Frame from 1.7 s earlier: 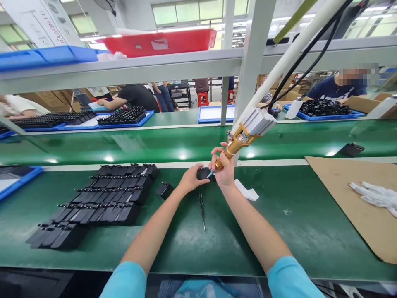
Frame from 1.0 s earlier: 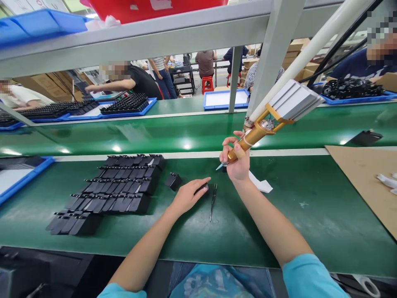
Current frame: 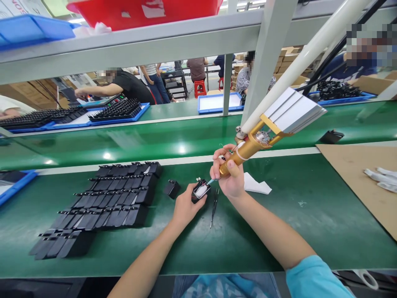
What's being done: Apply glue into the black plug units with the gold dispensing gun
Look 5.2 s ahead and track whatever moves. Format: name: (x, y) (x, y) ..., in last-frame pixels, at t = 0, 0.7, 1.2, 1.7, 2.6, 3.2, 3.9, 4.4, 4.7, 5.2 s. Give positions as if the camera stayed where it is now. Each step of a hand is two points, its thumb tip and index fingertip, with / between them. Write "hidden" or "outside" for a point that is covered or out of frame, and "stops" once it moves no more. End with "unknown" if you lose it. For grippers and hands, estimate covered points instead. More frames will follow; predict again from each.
gold glue dispensing gun: (254, 144) (252, 147) (253, 148) (252, 152) (252, 146) stops
black plug unit: (200, 191) (198, 191) (203, 192) (205, 196) (198, 190) (200, 194) (203, 198) (182, 188) (182, 200) (170, 223)
black plug unit: (172, 190) (172, 190) (172, 190) (172, 190) (172, 190) (172, 190) (172, 190) (173, 194) (173, 197) (155, 233)
left hand: (204, 196)/(200, 186) (201, 196)/(198, 185) (207, 197)/(203, 186) (210, 198)/(207, 187) (204, 193)/(202, 181) (204, 194)/(206, 186) (208, 200)/(212, 187) (185, 189)/(184, 177) (178, 194)/(177, 182) (133, 224)/(152, 198)
right hand: (227, 160)/(226, 149) (230, 162)/(224, 155) (235, 166)/(226, 153) (234, 171)/(222, 165) (225, 164)/(228, 149) (225, 162)/(228, 149) stops

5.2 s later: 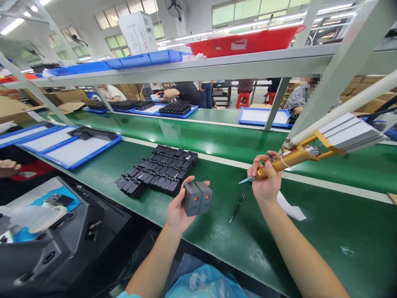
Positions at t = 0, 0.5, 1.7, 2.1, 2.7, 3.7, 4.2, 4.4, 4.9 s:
black plug unit: (192, 199) (186, 207) hidden hidden hidden (155, 201) (141, 192) (138, 190) (143, 191)
black plug unit: (359, 163) (359, 163) (359, 163) (234, 150) (251, 175) (249, 177) stops
left hand: (183, 185)/(194, 175) (175, 197)/(187, 181) (217, 197)/(214, 172) (236, 157)/(232, 141) (239, 181)/(248, 166) (153, 209)/(159, 191) (147, 194)/(136, 177) (147, 189)/(126, 179) (178, 192)/(173, 177)

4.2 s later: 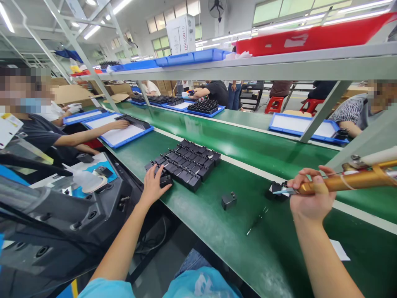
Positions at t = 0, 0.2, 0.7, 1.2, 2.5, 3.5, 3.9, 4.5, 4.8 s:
gold glue dispensing gun: (360, 179) (362, 178) (368, 176) (369, 176) (359, 177) (363, 177) (364, 176) (369, 176) (370, 177)
black plug unit: (229, 200) (229, 200) (229, 200) (230, 197) (231, 198) (234, 196) (237, 206) (244, 202) (246, 202)
left hand: (169, 183)/(163, 166) (170, 178)/(154, 165) (199, 188)/(197, 172) (234, 195)/(236, 193) (236, 201)/(228, 178) (239, 203)/(231, 194) (237, 210)/(232, 200) (239, 190)/(248, 201) (238, 189)/(251, 202)

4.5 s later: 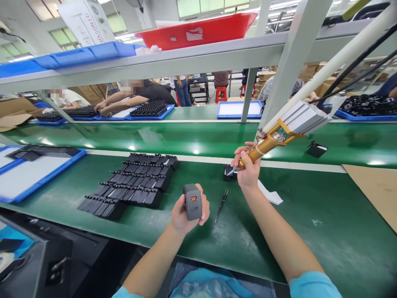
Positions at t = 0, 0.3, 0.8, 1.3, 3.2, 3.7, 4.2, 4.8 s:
gold glue dispensing gun: (270, 142) (271, 143) (270, 142) (271, 145) (261, 147) (254, 152) (259, 151) (268, 146)
black plug unit: (193, 203) (192, 203) (193, 209) (179, 216) hidden hidden hidden hidden
black plug unit: (317, 150) (317, 150) (317, 150) (317, 150) hidden hidden (228, 155) (210, 184)
left hand: (184, 194)/(199, 199) (182, 194)/(198, 200) (185, 206)/(200, 203) (183, 221)/(179, 213) (229, 178)/(229, 165) unknown
right hand: (242, 152)/(247, 145) (243, 153)/(247, 145) (242, 153)/(246, 146) (243, 154)/(248, 146) (236, 156)/(240, 149) (233, 158)/(236, 149) (235, 157)/(240, 149) (236, 157)/(241, 149)

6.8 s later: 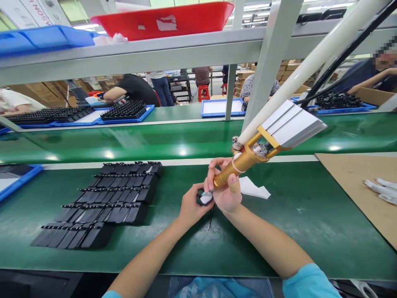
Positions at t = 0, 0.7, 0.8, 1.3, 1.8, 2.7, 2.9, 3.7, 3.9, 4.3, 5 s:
gold glue dispensing gun: (249, 156) (250, 154) (250, 154) (249, 152) (249, 151) (249, 150) (249, 150) (253, 145) stops
black plug unit: (205, 197) (201, 192) (200, 191) (200, 187) (202, 189) (201, 194) (207, 194) (180, 181) (179, 181) (176, 178) (172, 177)
black plug unit: (366, 135) (366, 135) (366, 135) (366, 135) (366, 135) (366, 135) (366, 135) (366, 135) (366, 135) (366, 135) (190, 146)
left hand: (212, 199)/(207, 190) (207, 196)/(202, 187) (206, 197)/(200, 189) (207, 188)/(209, 179) (201, 191)/(208, 184) (207, 193)/(208, 188) (210, 198)/(209, 185) (177, 171)/(186, 165) (174, 173)/(179, 163) (172, 172)/(174, 161) (194, 155)/(183, 138)
right hand: (231, 174)/(224, 168) (235, 170)/(227, 155) (236, 167)/(229, 153) (232, 165)/(229, 152) (231, 164)/(229, 152) (230, 162)/(228, 150) (230, 161)/(229, 150) (232, 157)/(232, 148) stops

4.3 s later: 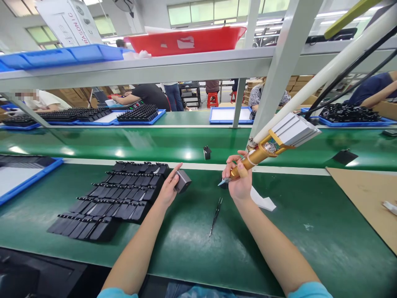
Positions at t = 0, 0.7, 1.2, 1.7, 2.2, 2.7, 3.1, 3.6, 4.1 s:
gold glue dispensing gun: (261, 152) (261, 152) (262, 152) (261, 153) (258, 155) (257, 158) (256, 158) stops
black plug unit: (207, 153) (197, 151) (205, 167) (203, 189) (204, 191) (202, 194) (203, 194) (211, 199) (211, 197)
left hand: (179, 174)/(181, 164) (200, 159)/(191, 142) (207, 172)/(206, 160) (201, 188)/(202, 177) (207, 197)/(205, 188) (208, 199)/(206, 190) (209, 199)/(206, 190) (218, 203)/(215, 193) (217, 202)/(214, 189)
right hand: (239, 163)/(240, 154) (236, 164)/(239, 155) (236, 163)/(239, 155) (236, 165)/(237, 156) (236, 165)/(236, 156) (236, 169)/(234, 169) (238, 171)/(234, 161) (235, 175)/(231, 167) (239, 175)/(232, 163)

